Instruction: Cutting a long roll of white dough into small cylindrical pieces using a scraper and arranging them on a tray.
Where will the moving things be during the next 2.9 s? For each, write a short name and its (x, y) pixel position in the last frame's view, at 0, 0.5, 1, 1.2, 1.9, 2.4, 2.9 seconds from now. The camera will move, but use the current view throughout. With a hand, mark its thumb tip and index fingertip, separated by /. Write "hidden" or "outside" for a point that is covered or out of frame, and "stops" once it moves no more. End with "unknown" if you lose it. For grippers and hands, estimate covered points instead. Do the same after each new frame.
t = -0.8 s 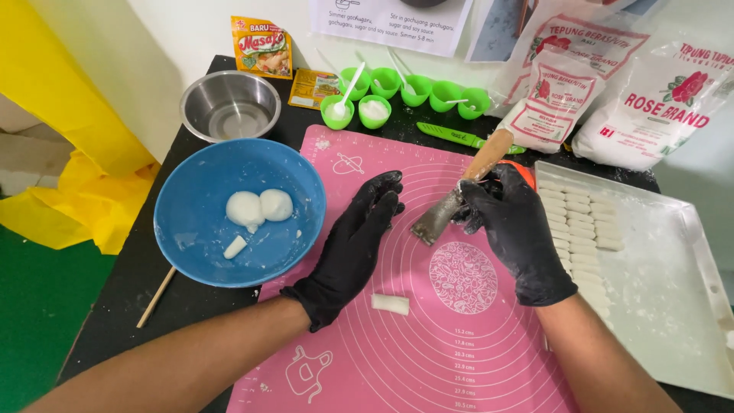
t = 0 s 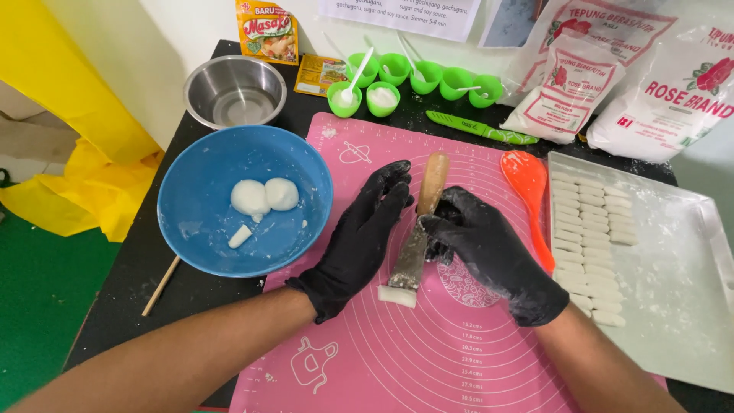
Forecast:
metal scraper with wooden handle: (419, 227) (449, 210) (413, 226) (423, 211) (406, 222) (417, 226) (441, 214)
left hand: (404, 186)/(402, 163) (405, 184)/(404, 159) (398, 181)/(403, 161) (400, 180)/(411, 160) (390, 176)/(407, 160) stops
right hand: (422, 223)/(427, 210) (457, 211)/(457, 188) (413, 225)/(415, 210) (425, 212)/(426, 198) (404, 222)/(404, 210) (420, 223)/(420, 211) (445, 215)/(444, 199)

